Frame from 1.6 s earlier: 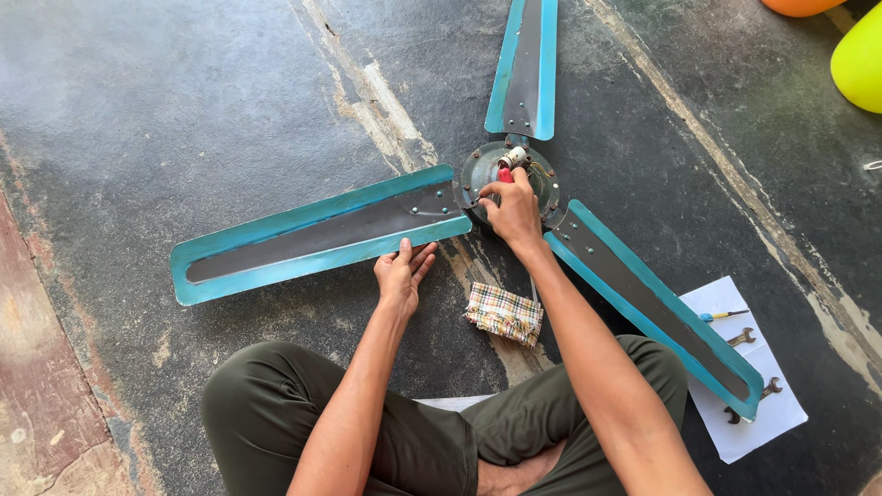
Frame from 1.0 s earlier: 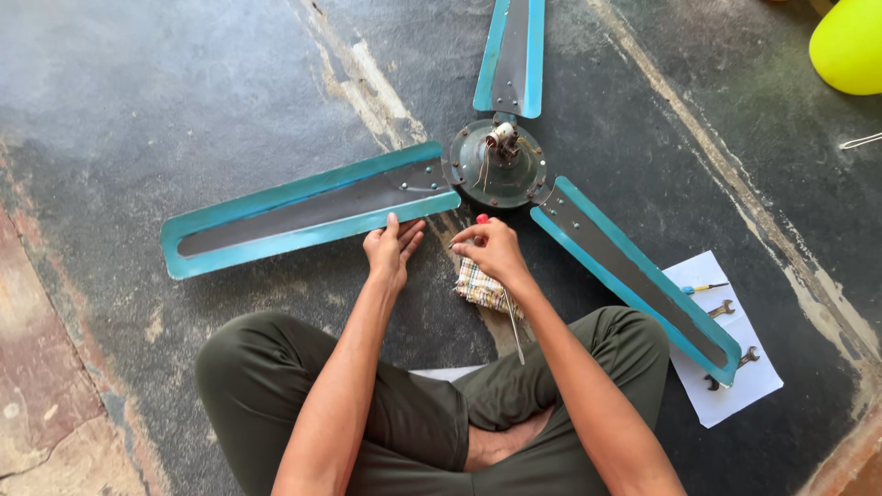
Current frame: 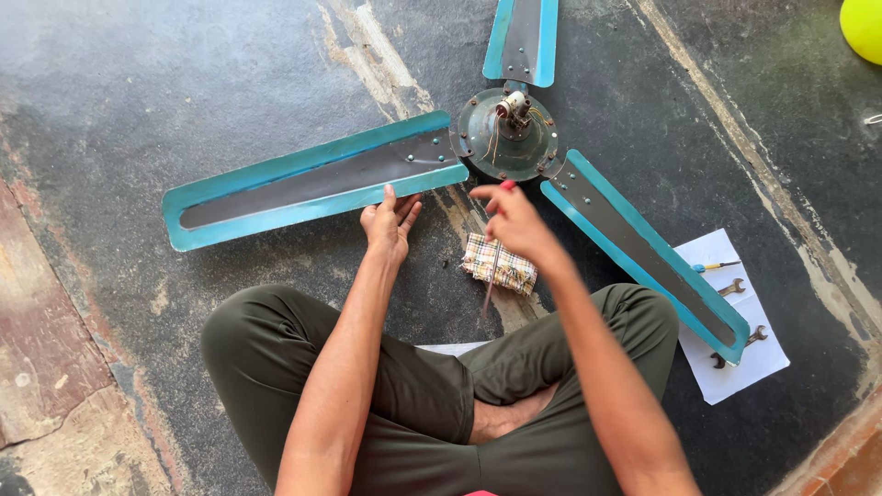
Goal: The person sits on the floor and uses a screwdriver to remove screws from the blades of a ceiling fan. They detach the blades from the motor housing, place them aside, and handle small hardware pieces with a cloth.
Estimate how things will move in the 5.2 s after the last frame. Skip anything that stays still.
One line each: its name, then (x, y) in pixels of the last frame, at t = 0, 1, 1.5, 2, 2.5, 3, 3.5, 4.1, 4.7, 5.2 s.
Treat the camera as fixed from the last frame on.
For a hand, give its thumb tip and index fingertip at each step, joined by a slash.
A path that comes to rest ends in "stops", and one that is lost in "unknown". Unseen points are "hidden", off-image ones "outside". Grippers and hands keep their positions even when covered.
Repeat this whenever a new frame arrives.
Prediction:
red-handled screwdriver: (499, 237) (505, 81) (497, 79) (487, 80) stops
right hand: (495, 218)/(472, 194) (502, 67)/(526, 46) (491, 66)/(507, 24) (477, 55)/(486, 27) (482, 56)/(481, 25) (498, 55)/(486, 11) (505, 55)/(513, 24) (484, 53)/(495, 38) (497, 56)/(504, 34) (488, 48)/(509, 51)

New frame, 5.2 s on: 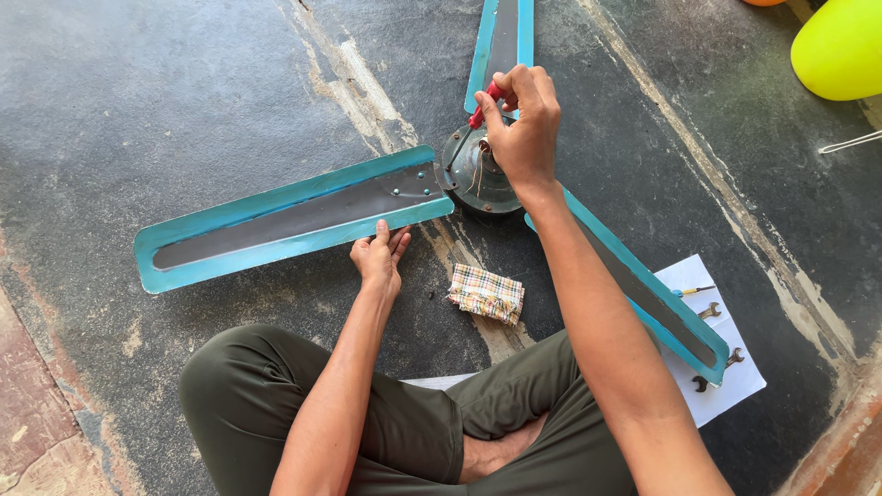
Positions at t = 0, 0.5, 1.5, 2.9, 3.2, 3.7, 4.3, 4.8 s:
right hand: (475, 90)/(495, 94) (484, 94)/(486, 80) (476, 98)/(494, 94) (483, 100)/(482, 85) (494, 99)/(489, 85) (477, 91)/(502, 89) stops

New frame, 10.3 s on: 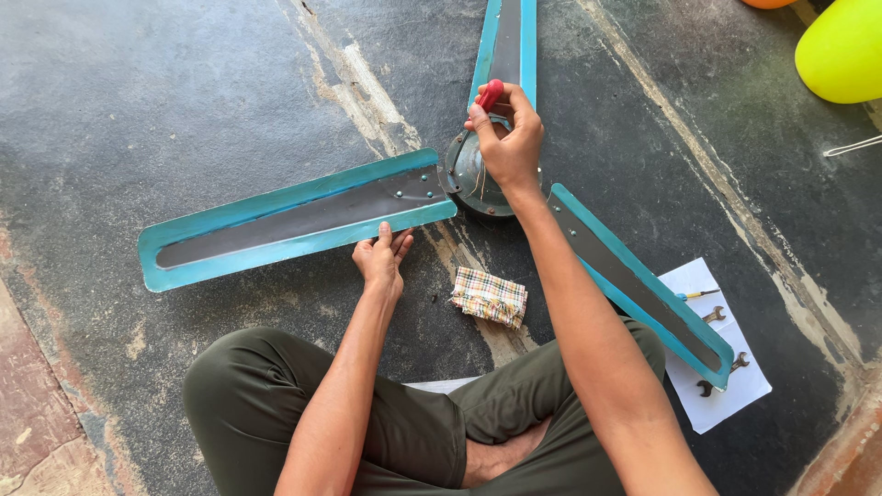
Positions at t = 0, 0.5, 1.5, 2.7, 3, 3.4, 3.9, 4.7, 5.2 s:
right hand: (473, 104)/(479, 93) (478, 104)/(486, 93) (474, 101)/(496, 102) (475, 103)/(495, 90) (477, 101)/(496, 100) (486, 104)/(489, 91) (477, 105)/(496, 92) (494, 100)/(485, 87) (477, 102)/(494, 95)

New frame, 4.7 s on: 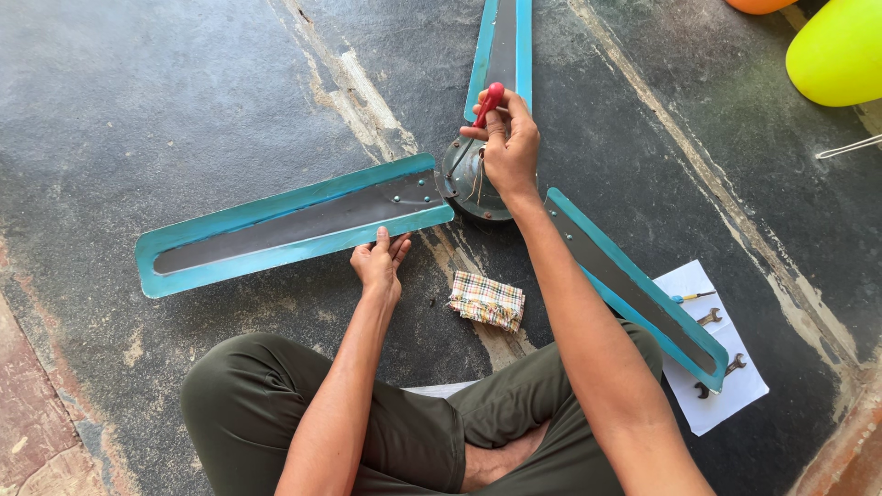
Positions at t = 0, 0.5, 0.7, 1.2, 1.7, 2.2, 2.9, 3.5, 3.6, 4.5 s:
red-handled screwdriver: (475, 128) (472, 131) (471, 131) (471, 127) (473, 133) (473, 129) (477, 128) (495, 139) (504, 155) (470, 175)
right hand: (489, 106)/(481, 94) (472, 108)/(489, 102) (471, 108)/(487, 104) (481, 109)/(474, 97) (470, 110)/(476, 104) (478, 109)/(482, 98) (477, 105)/(477, 98) (498, 96)/(497, 102) (499, 100)/(499, 110) (449, 178)/(454, 168)

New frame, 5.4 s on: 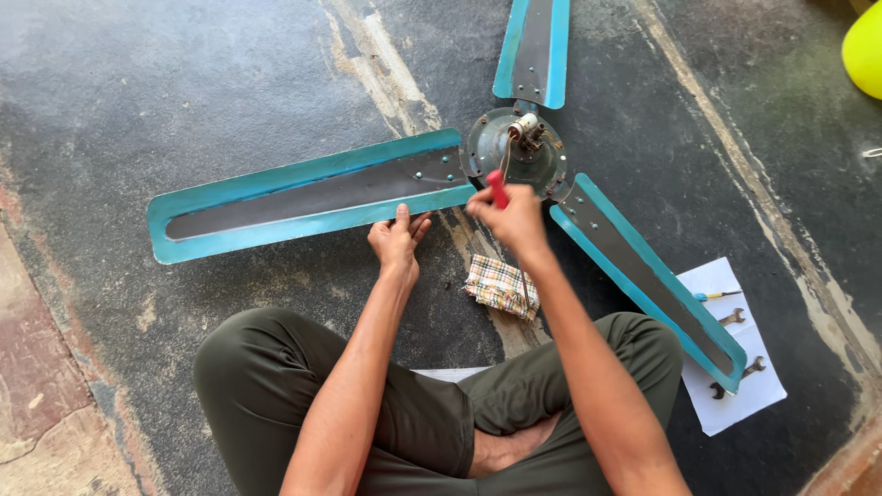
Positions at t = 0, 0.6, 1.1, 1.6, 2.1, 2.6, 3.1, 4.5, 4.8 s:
red-handled screwdriver: (511, 234) (473, 273) (478, 275) (509, 247) (486, 244) (469, 264) (493, 261) (552, 235) (548, 233)
teal and grey fan blade: (313, 197) (312, 198) (311, 198) (313, 194) (307, 177) (312, 160) (286, 167) (299, 189) (296, 192)
small dark screw: (467, 209) (447, 280) (450, 285) stops
left hand: (401, 206)/(406, 210) (401, 206)/(405, 212) (400, 207)/(404, 212) (401, 207)/(403, 213) (379, 199)/(387, 204) (368, 194)/(378, 203) (364, 202)/(373, 208) (366, 211)/(371, 217) (365, 212)/(371, 216)
right hand: (471, 208)/(473, 204) (448, 279)/(452, 273) (457, 280)/(458, 275) (484, 207)/(489, 215) (460, 210)/(463, 218) (444, 228)/(444, 234) (482, 224)/(489, 222) (542, 219)/(546, 190) (538, 219)/(548, 194)

